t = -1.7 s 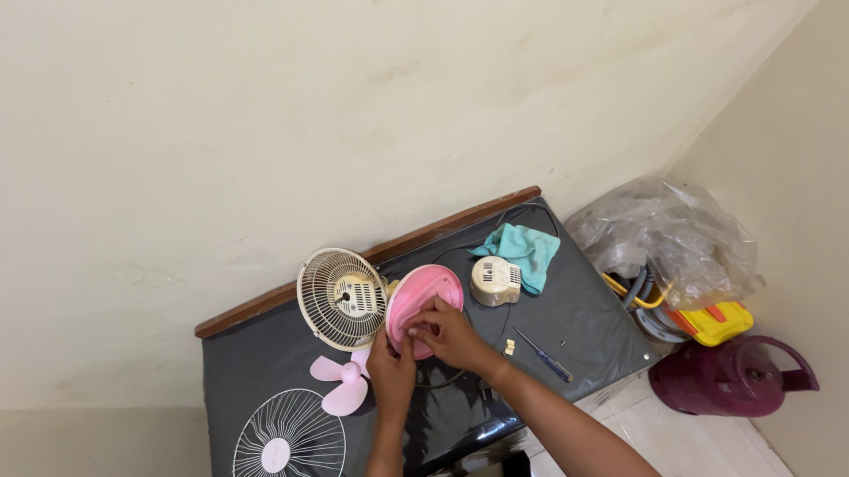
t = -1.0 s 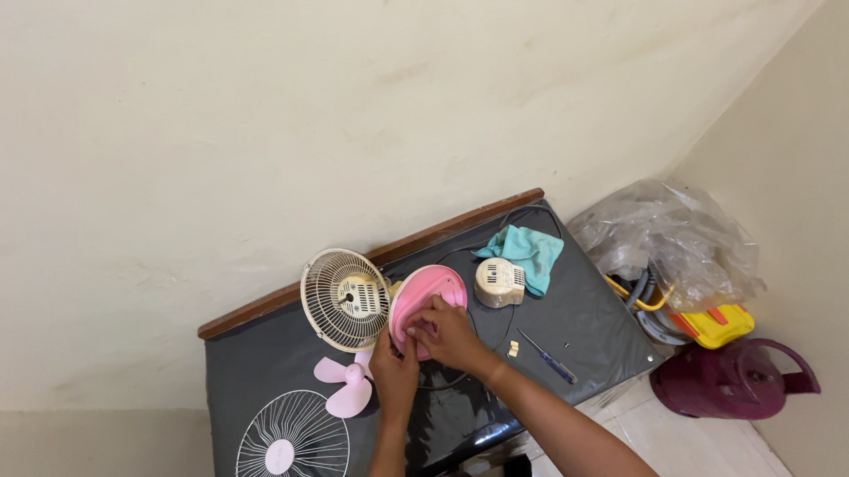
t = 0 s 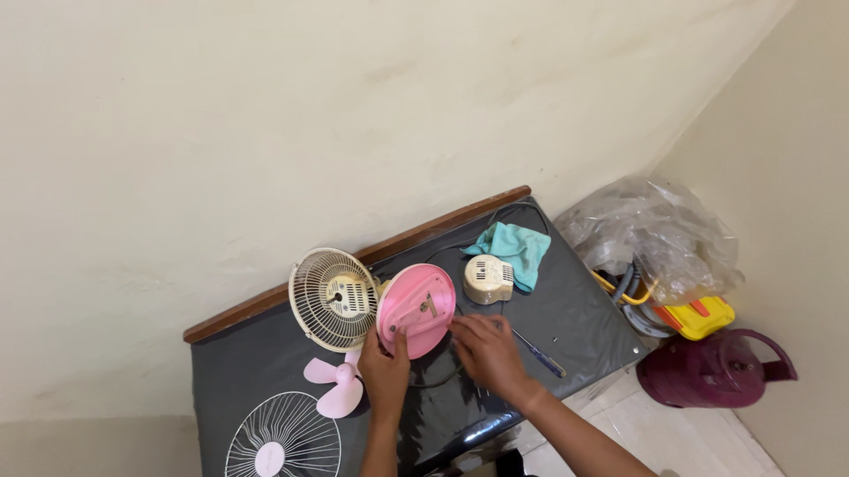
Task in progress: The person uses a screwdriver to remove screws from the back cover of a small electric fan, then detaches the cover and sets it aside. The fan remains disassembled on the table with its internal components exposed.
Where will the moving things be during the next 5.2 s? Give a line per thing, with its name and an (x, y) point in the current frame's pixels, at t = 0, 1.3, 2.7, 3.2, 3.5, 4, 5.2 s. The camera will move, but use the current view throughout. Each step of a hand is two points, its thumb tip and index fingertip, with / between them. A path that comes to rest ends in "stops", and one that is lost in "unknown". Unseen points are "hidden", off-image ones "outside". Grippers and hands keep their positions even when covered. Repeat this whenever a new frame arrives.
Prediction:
blue-handled screwdriver: (537, 352) (441, 336) (427, 337) stops
right hand: (457, 343)/(450, 326) (454, 346)/(451, 330) (445, 353)/(434, 339) (441, 352)/(434, 337) stops

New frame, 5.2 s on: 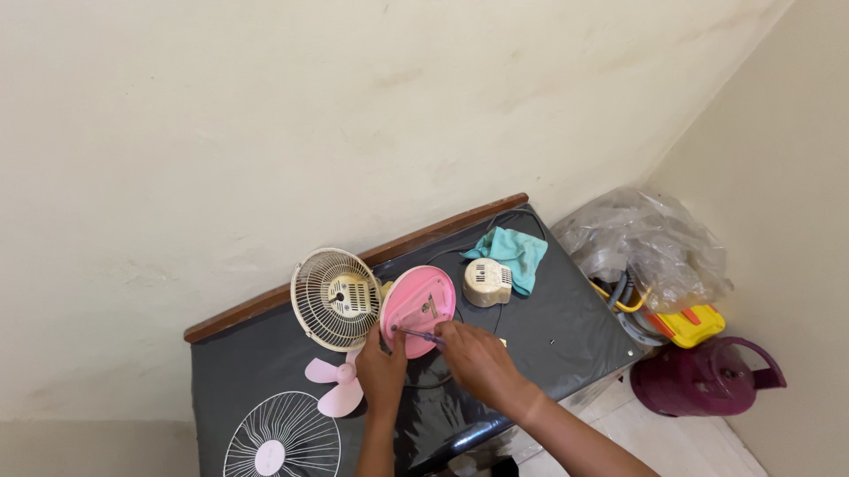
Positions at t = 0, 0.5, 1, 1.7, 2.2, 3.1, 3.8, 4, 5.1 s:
left hand: (401, 329)/(389, 326) (403, 330)/(377, 307) (401, 329)/(378, 299) stops
right hand: (441, 346)/(441, 333) (437, 351)/(442, 325) (440, 347)/(446, 324) (439, 355)/(447, 346) (438, 351)/(446, 341) (428, 349)/(443, 350) (431, 346)/(442, 340) (433, 349)/(444, 342) (428, 358)/(431, 349)

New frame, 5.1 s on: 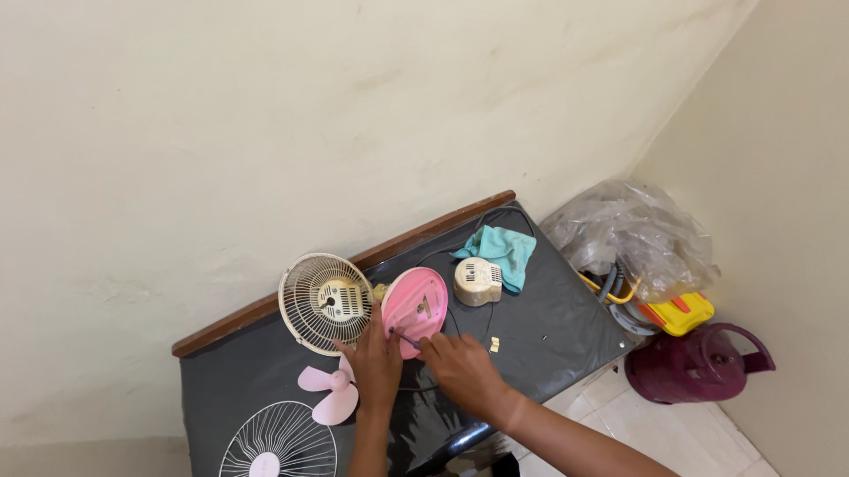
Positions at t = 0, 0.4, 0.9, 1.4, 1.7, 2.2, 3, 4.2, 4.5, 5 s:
blue-handled screwdriver: (417, 344) (421, 341) (415, 344) (419, 343) (420, 345) (418, 346) (433, 351) (535, 335) stops
left hand: (398, 328)/(374, 301) (396, 331)/(375, 308) (395, 331)/(376, 309) (393, 332)/(375, 310) (395, 336)/(378, 314) (396, 335)/(376, 314) (401, 342)/(380, 319) (446, 362)/(444, 331) (464, 369)/(468, 341) (436, 319)/(424, 292)
right hand: (423, 359)/(426, 350) (422, 343)/(431, 347) (423, 356)/(431, 349) (423, 346)/(432, 352) (429, 359)/(432, 345) (422, 359)/(433, 355) (442, 360)/(442, 358) (531, 352)/(536, 336) (548, 342)/(550, 325) (547, 342)/(546, 337)

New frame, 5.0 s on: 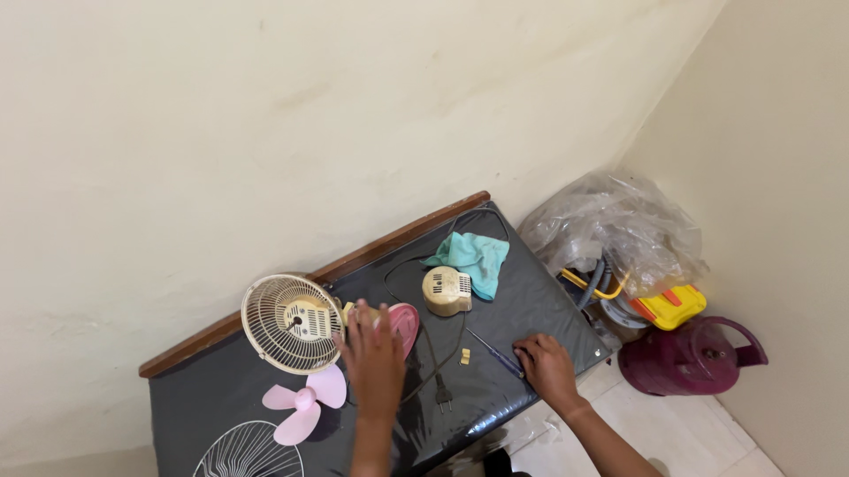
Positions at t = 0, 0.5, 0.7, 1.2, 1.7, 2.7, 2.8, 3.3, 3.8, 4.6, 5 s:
blue-handled screwdriver: (496, 354) (496, 354) (496, 354) (496, 354) (496, 354) (496, 354) (496, 354) (496, 354) (496, 354) (496, 354) (476, 340)
small metal screw: hidden (474, 348) (450, 344) (418, 340) (396, 324) (392, 319) (392, 318) (392, 319) hidden hidden hidden
left hand: (395, 335)/(381, 308) (355, 340)/(352, 330) (351, 341)/(351, 332) (348, 340)/(349, 334) (349, 340)/(350, 336) (350, 341)/(350, 335) (349, 342)/(350, 336) (349, 343)/(351, 338) (350, 345)/(351, 340) (360, 351)/(357, 340) (376, 348)/(358, 327)
right hand: (517, 352)/(517, 346) (476, 350)/(477, 340) (452, 347)/(452, 336) (423, 343)/(422, 332) (399, 330)/(400, 322) (401, 323)/(400, 318) (401, 322)/(400, 317) (401, 323)/(399, 319) (400, 322)/(400, 304) (414, 332)/(410, 310) (478, 351)/(476, 331)

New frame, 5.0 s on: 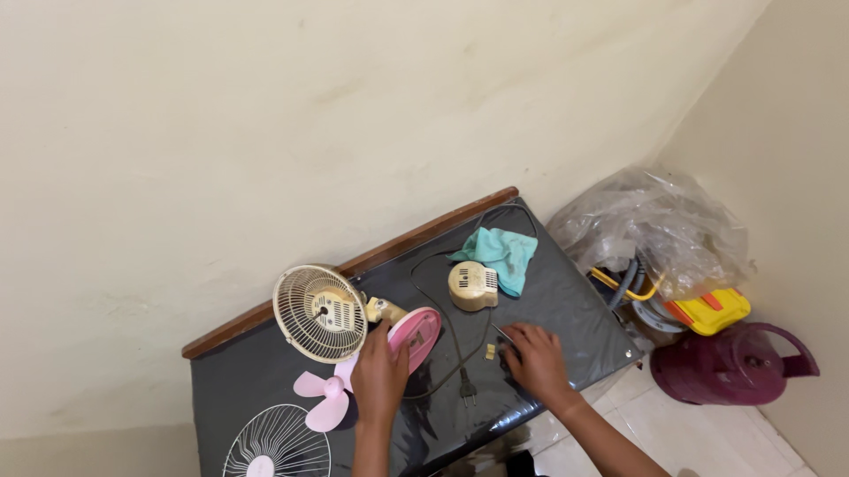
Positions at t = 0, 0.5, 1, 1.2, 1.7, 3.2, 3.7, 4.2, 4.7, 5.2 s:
blue-handled screwdriver: (505, 338) (517, 350) (467, 343) (460, 331) (465, 346) hidden hidden hidden hidden (484, 380)
right hand: (506, 349)/(504, 329) (526, 362)/(527, 354) (478, 356)/(478, 344) (481, 352)/(479, 329) (466, 367)/(467, 355) (429, 326)/(427, 320) stops

